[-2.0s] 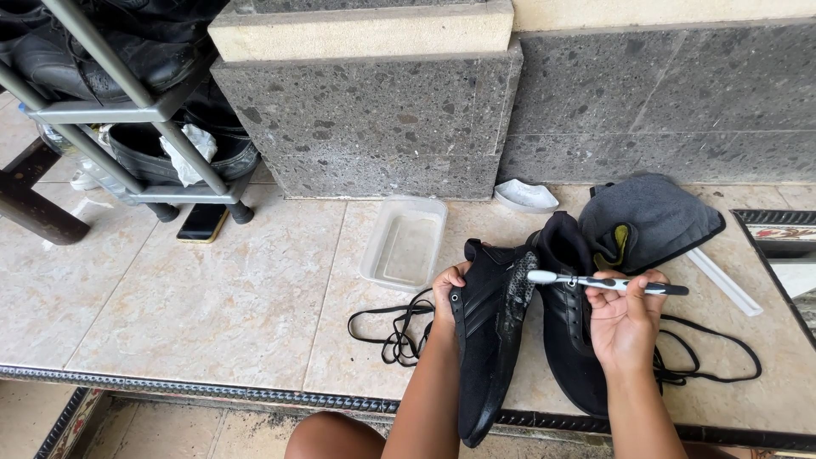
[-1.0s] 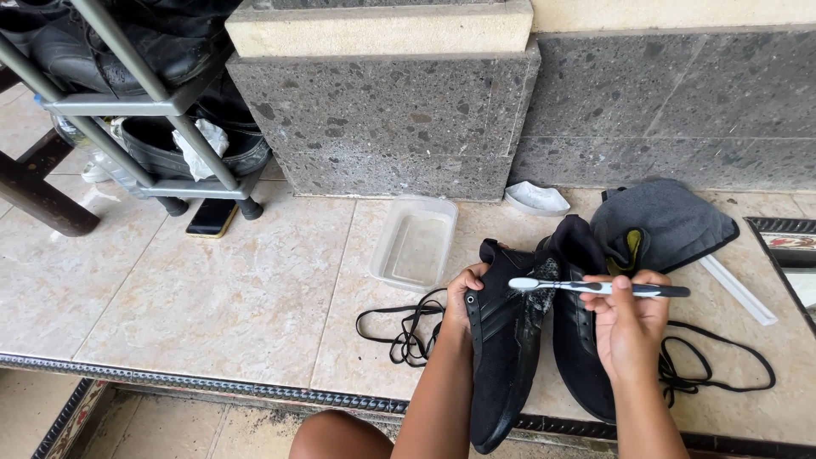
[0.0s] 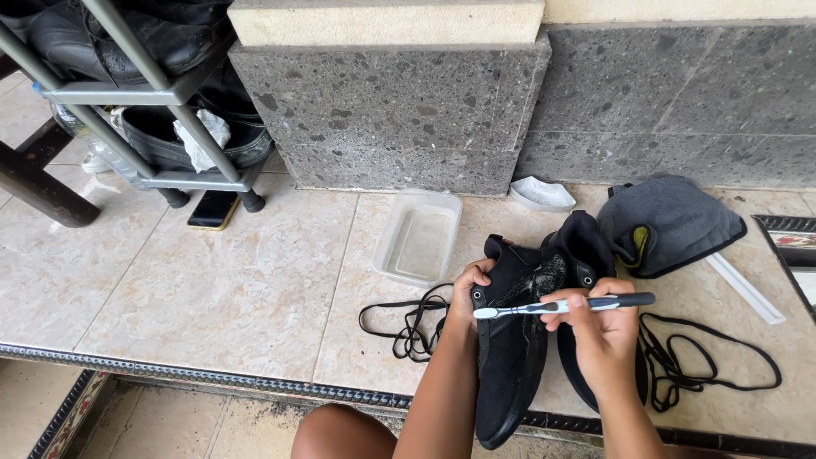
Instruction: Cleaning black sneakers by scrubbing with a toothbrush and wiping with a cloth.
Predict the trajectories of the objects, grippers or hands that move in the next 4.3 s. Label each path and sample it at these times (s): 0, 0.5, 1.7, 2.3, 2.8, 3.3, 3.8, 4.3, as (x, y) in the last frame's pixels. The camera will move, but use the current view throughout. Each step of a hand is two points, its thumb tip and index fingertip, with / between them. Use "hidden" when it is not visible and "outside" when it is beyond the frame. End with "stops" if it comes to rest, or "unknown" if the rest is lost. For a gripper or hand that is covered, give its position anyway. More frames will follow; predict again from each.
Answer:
black and white toothbrush: (564, 306) (589, 305) (609, 293) (557, 301) (611, 292) (586, 296) stops
right hand: (576, 300)/(590, 300) (603, 299)/(623, 299) (630, 280)/(642, 285) (574, 296)/(592, 277) (629, 281)/(655, 267) (601, 281)/(627, 278) (594, 284)/(624, 278) (602, 285)/(631, 276)

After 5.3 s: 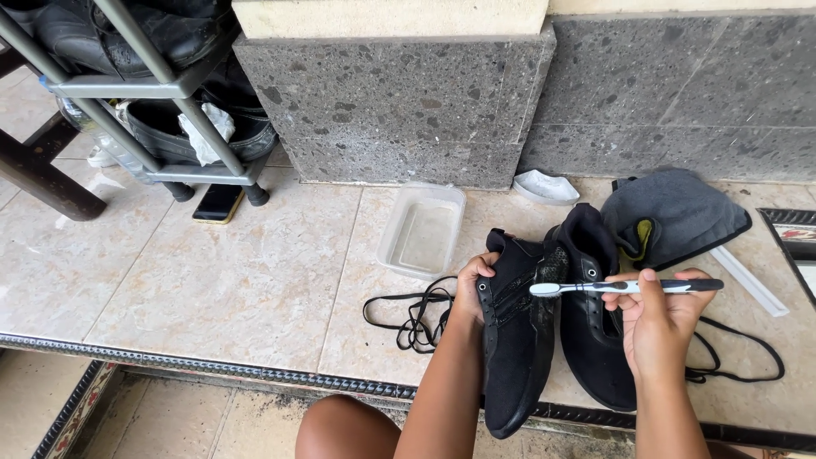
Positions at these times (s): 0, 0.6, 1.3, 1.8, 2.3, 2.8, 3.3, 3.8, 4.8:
black sneaker: (520, 329) (517, 331) (506, 329) (509, 324) (509, 324) (505, 331) (505, 335) (496, 333) (510, 334)
black and white toothbrush: (626, 287) (647, 280) (555, 326) (555, 338) (555, 338) (555, 338) (555, 338) hidden hidden
grey and yellow cloth: (673, 217) (673, 217) (673, 217) (680, 214) (755, 231) (608, 281) (604, 294) (589, 327) (576, 332)
left hand: (491, 269)/(486, 273) (489, 271)/(485, 274) (472, 270)/(466, 275) (478, 267)/(473, 271) (478, 268)/(475, 270) (476, 276)/(474, 278) (482, 275)/(474, 279) (472, 276)/(461, 283) (477, 277)/(473, 276)
right hand: (645, 273)/(673, 278) (668, 276)/(693, 283) (565, 323)/(563, 286) (636, 250)/(643, 242) outside (561, 268)/(542, 253) (564, 293)/(534, 280) (572, 344)/(543, 335) (551, 271)/(541, 263)

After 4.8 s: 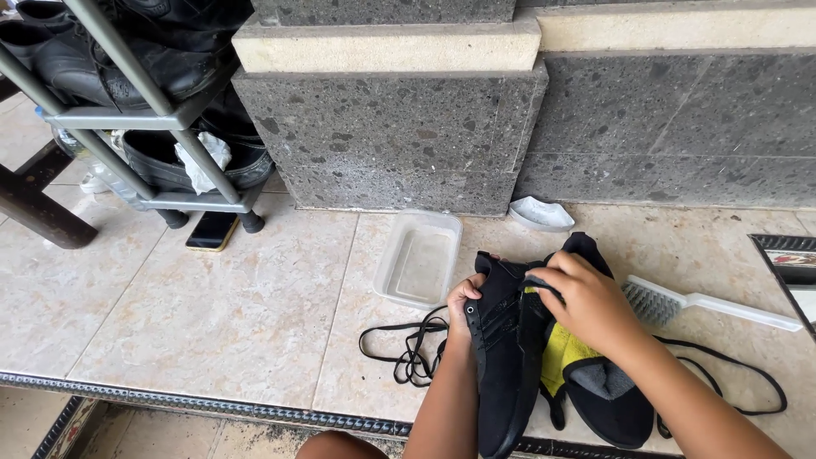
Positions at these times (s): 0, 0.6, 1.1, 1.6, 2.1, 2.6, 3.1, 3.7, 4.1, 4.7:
grey and yellow cloth: (571, 351) (571, 346) (565, 357) (568, 357) (574, 353) (564, 350) (579, 336) (573, 343) (574, 344) (582, 350)
right hand: (545, 290)/(535, 282) (547, 271)/(540, 265) (540, 302)/(523, 295) (544, 293)/(525, 295) (532, 311)/(519, 292) (559, 310)/(538, 289) (514, 345)/(494, 314) (519, 383)/(491, 358) (551, 399)/(518, 376) (552, 400)/(520, 370)

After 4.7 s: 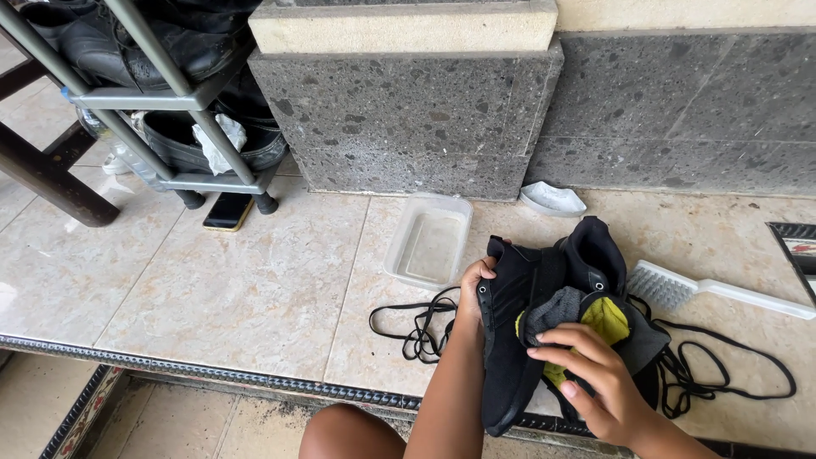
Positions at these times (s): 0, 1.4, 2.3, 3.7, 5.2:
black sneaker: (515, 331) (528, 341) (651, 427) (571, 398) (633, 431)
grey and yellow cloth: (597, 329) (692, 333) outside outside outside
left hand: (492, 272)/(480, 274) (514, 324)/(491, 305) (621, 401)/(558, 321) (532, 382)/(486, 347) (603, 416)/(564, 343)
right hand: (563, 379)/(531, 351) (806, 336)/(781, 300) outside outside outside

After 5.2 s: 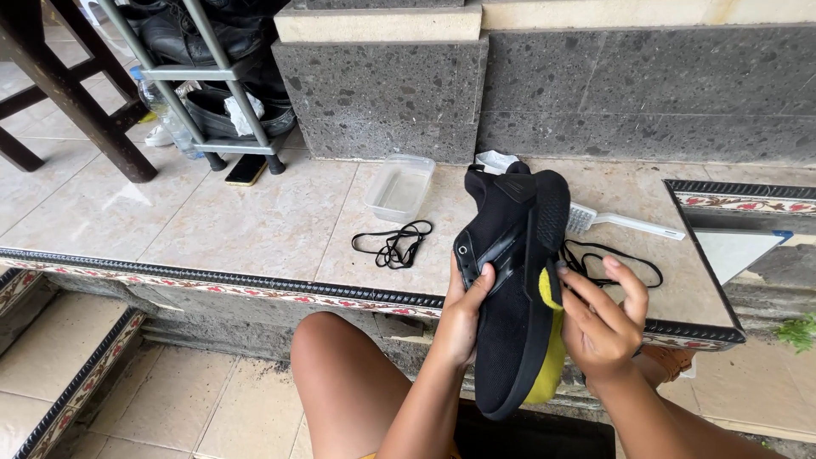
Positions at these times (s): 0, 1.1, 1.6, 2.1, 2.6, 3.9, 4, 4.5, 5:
black sneaker: (514, 288) (509, 301) (518, 309) (511, 296) stops
grey and yellow cloth: (551, 334) (576, 307) (582, 315) (562, 329) (538, 337) (555, 335) (550, 338) (550, 354) (542, 355)
left hand: (487, 269)/(474, 238) (490, 284)/(490, 236) (508, 300)/(517, 255) (488, 280)/(484, 237) (487, 287)/(480, 240) (490, 269)/(491, 264) (492, 271)/(492, 264) (488, 272)/(490, 259) (485, 269)/(488, 275)
right hand: (573, 291)/(556, 295) (611, 273)/(595, 250) (637, 277)/(610, 248) (595, 294)/(553, 295) (588, 299)/(540, 286) (553, 300)/(527, 283) (546, 309)/(518, 294) (537, 319)/(512, 298) (533, 318)/(507, 300)

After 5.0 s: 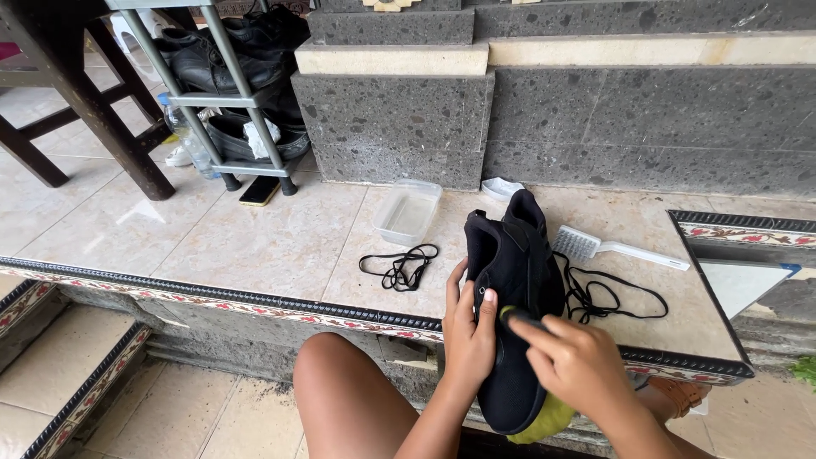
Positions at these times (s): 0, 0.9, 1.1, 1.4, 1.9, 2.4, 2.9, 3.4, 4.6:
black sneaker: (510, 321) (493, 314) (497, 311) (499, 315) (503, 324) (510, 328) (517, 336) (509, 327) (502, 315)
grey and yellow cloth: (546, 380) (540, 327) (535, 354) (538, 354) (538, 355) (540, 358) (547, 358) (538, 403) (547, 383)
left hand: (489, 291)/(492, 297) (461, 291)/(473, 267) (467, 287)/(480, 289) (468, 290)/(482, 287) (466, 289)/(483, 297) (479, 292)/(497, 301) (489, 298)/(509, 305) (473, 288)/(491, 292) (446, 287)/(453, 284)
right hand: (537, 342)/(511, 322) (534, 298)/(514, 277) (521, 312)/(496, 294) (519, 313)/(496, 294) (521, 324)/(495, 307) (530, 330)/(502, 310) (532, 319)/(510, 297) (527, 353)/(496, 347) (558, 353)/(526, 344)

